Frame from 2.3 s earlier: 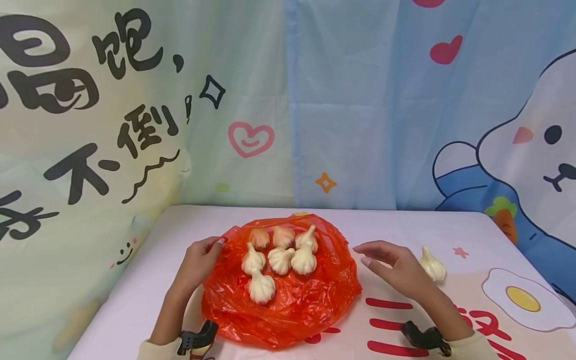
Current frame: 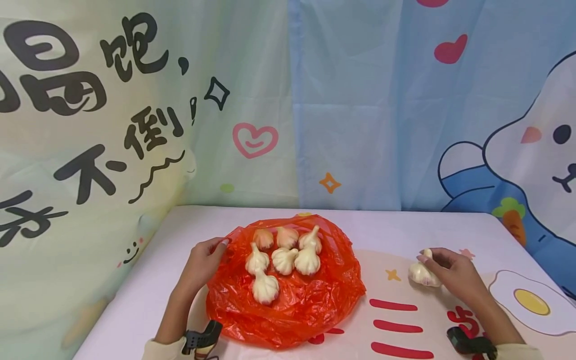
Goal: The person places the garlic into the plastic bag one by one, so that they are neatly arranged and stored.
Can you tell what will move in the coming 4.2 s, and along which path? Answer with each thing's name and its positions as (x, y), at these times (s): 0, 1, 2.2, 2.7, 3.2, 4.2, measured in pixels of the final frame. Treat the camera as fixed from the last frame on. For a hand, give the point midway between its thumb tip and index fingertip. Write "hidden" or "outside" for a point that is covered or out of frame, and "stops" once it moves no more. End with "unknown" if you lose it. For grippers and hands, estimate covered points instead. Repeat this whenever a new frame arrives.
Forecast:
white garlic bulb: (424, 272) (405, 267) (367, 250) (336, 257) (309, 263) (287, 284)
right hand: (424, 251) (405, 246) (371, 233) (342, 241) (313, 248) (289, 268)

